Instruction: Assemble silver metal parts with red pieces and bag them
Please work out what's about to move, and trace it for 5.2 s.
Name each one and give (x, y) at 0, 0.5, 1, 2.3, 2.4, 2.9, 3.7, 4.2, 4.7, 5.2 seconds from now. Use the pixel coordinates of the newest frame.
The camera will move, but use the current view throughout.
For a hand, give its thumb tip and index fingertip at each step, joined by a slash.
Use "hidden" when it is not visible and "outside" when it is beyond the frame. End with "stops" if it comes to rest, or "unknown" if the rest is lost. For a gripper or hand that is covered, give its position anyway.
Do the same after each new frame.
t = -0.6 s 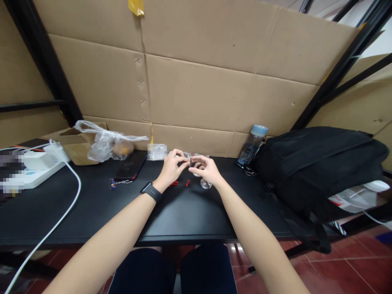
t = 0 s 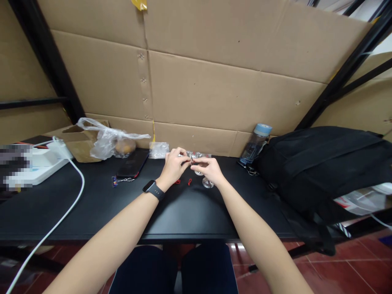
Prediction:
silver metal disc: (190, 162) (189, 162) (191, 163) (189, 166) (189, 167) (191, 166) (192, 161) (192, 157) (201, 156) (208, 156)
silver metal disc: (198, 172) (198, 172) (198, 172) (198, 172) (198, 172) (201, 167) (195, 162) (194, 157) (203, 156) (211, 156)
small clear plastic bag: hidden hidden hidden hidden hidden hidden hidden hidden (161, 149) (194, 167)
left hand: (190, 161)/(191, 162) (191, 162)/(191, 162) (193, 165)/(193, 165) (193, 167)/(194, 166) (192, 166)/(194, 165) (189, 164)/(190, 165) (190, 162)/(190, 161) (184, 163)/(185, 157) (163, 152)/(163, 154) (192, 173)/(194, 175)
right hand: (191, 168)/(191, 161) (194, 164)/(192, 164) (194, 167)/(195, 168) (196, 165)/(196, 167) (197, 163)/(197, 165) (199, 167)/(199, 168) (194, 161)/(196, 162) (198, 159)/(195, 155) (205, 157)/(206, 152) (204, 161)/(204, 154)

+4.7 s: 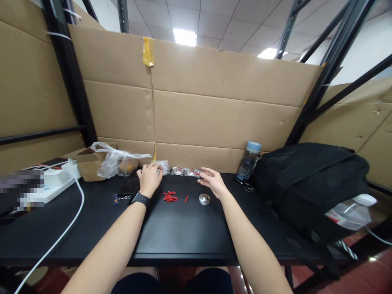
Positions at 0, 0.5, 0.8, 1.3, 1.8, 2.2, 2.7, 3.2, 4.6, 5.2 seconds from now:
silver metal disc: (197, 173) (204, 173) (204, 177) (202, 183) (201, 183) (198, 183) (194, 183) (190, 182) stops
silver metal disc: (198, 173) (205, 173) (205, 177) (204, 183) (202, 183) (199, 183) (195, 183) (191, 182) stops
small clear plastic bag: (160, 167) (191, 184) (189, 182) (188, 182) (188, 183) (187, 182) (192, 185) (190, 183) stops
left hand: (162, 170)/(162, 172) (189, 190)/(191, 192) (194, 194)/(197, 191) (192, 195)/(197, 191) (191, 196)/(196, 194) (193, 196)/(197, 194) (193, 195)/(195, 197) (184, 186)/(187, 184) (183, 187)/(186, 185) (184, 180)/(185, 184)
right hand: (200, 174)/(201, 169) (200, 178)/(200, 171) (201, 182)/(201, 174) (199, 191)/(200, 185) (196, 192)/(198, 186) (197, 189)/(195, 184) (194, 185)/(196, 177) (197, 188)/(196, 184) (194, 187)/(191, 184) (193, 185)/(193, 178)

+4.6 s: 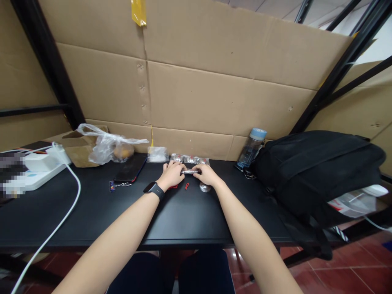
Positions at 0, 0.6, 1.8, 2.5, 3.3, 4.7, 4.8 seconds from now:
silver metal disc: (189, 171) (189, 171) (183, 161) (183, 163) (183, 163) hidden hidden
silver metal disc: (190, 171) (190, 171) (184, 161) (183, 163) (183, 163) hidden hidden
silver metal disc: (205, 187) (205, 187) (205, 187) (205, 184) (202, 175) (188, 163) (188, 164)
small red piece: hidden hidden hidden hidden (182, 178) (187, 166) (187, 166)
small clear plastic bag: (189, 171) (190, 171) (183, 161) (183, 164) (183, 164) hidden hidden
left hand: (183, 174)/(186, 172) (184, 168)/(185, 171) (172, 175)/(173, 176) (173, 176)/(173, 180) (180, 172)/(180, 173) (187, 166)/(188, 166) (187, 167)/(188, 166)
right hand: (194, 175)/(192, 171) (194, 173)/(193, 166) (189, 163)/(188, 157) (205, 193)/(201, 184) (203, 183)/(200, 174) (189, 174)/(193, 159) (189, 174)/(193, 160)

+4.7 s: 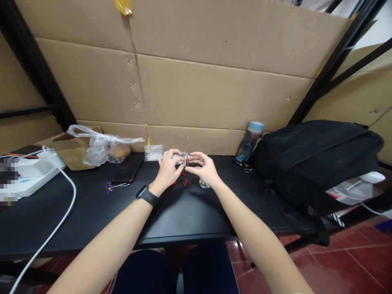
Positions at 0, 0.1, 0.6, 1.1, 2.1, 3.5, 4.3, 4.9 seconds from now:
silver metal disc: (186, 160) (185, 161) (184, 163) (186, 162) (195, 174) stops
silver metal disc: (204, 183) (204, 183) (204, 183) (204, 183) (204, 183) (189, 163) (189, 163) (180, 162)
small red piece: (185, 163) (185, 163) (187, 163) (189, 165) (196, 174) hidden hidden hidden
left hand: (185, 163)/(186, 163) (185, 163)/(186, 163) (186, 164)/(186, 164) (185, 161)/(189, 160) (183, 174)/(182, 176) (188, 165)/(188, 165) (187, 164)/(188, 164) (183, 158)/(184, 157)
right hand: (187, 170)/(191, 156) (187, 171)/(190, 157) (191, 163)/(188, 165) (192, 165)/(192, 168) (199, 168)/(199, 169) (187, 171)/(189, 161) (186, 170)/(190, 163) (190, 167)/(191, 170)

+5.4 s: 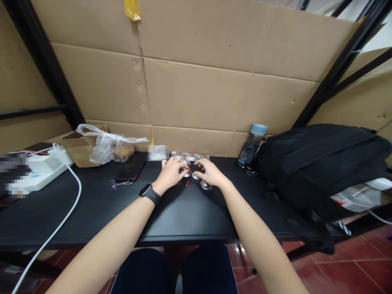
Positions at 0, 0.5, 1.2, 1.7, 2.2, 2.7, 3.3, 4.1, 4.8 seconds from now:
silver metal disc: (197, 175) (195, 166) (191, 165) (192, 164) (199, 159) (203, 158) (204, 158) (207, 166) (205, 166)
silver metal disc: (186, 171) (186, 167) (189, 165) (191, 165) (197, 159) (200, 158) (202, 158) (205, 166) (204, 167)
small clear plastic bag: hidden hidden hidden hidden hidden (170, 158) (181, 162) (193, 168) (195, 168)
left hand: (188, 171)/(189, 171) (184, 167)/(185, 168) (189, 166)/(189, 166) (188, 164)/(188, 163) (159, 160)/(159, 161) (172, 155)/(173, 156) (179, 165)/(181, 165) (193, 177)/(196, 176) (194, 177)/(198, 175)
right hand: (195, 173)/(194, 166) (196, 167)/(197, 167) (191, 165)/(194, 165) (193, 166)/(192, 160) (198, 163)/(200, 156) (202, 160)/(204, 154) (204, 160)/(205, 154) (202, 173)/(201, 167) (200, 176)/(202, 171)

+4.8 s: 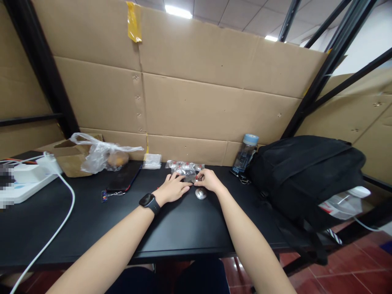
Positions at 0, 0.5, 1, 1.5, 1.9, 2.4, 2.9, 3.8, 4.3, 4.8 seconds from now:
silver metal disc: (200, 176) (199, 175) (196, 175) (194, 175) (191, 175) (190, 175) (189, 178) stops
silver metal disc: (199, 176) (198, 175) (195, 175) (193, 175) (191, 175) (189, 175) (189, 178) stops
left hand: (189, 187)/(193, 185) (189, 190)/(194, 186) (189, 189)/(194, 187) (190, 190)/(193, 191) (181, 181)/(187, 175) (183, 177)/(182, 180) (184, 178)/(181, 180) (180, 183)/(186, 175) (181, 177)/(181, 179) (181, 177)/(180, 178)
right hand: (195, 185)/(197, 180) (195, 182)/(198, 178) (194, 181)/(194, 176) (194, 178)/(197, 173) (201, 174)/(197, 173) (196, 178)/(196, 180) (196, 179)/(198, 182) (192, 181)/(190, 178) (192, 176)/(190, 176) (192, 182)/(190, 174)

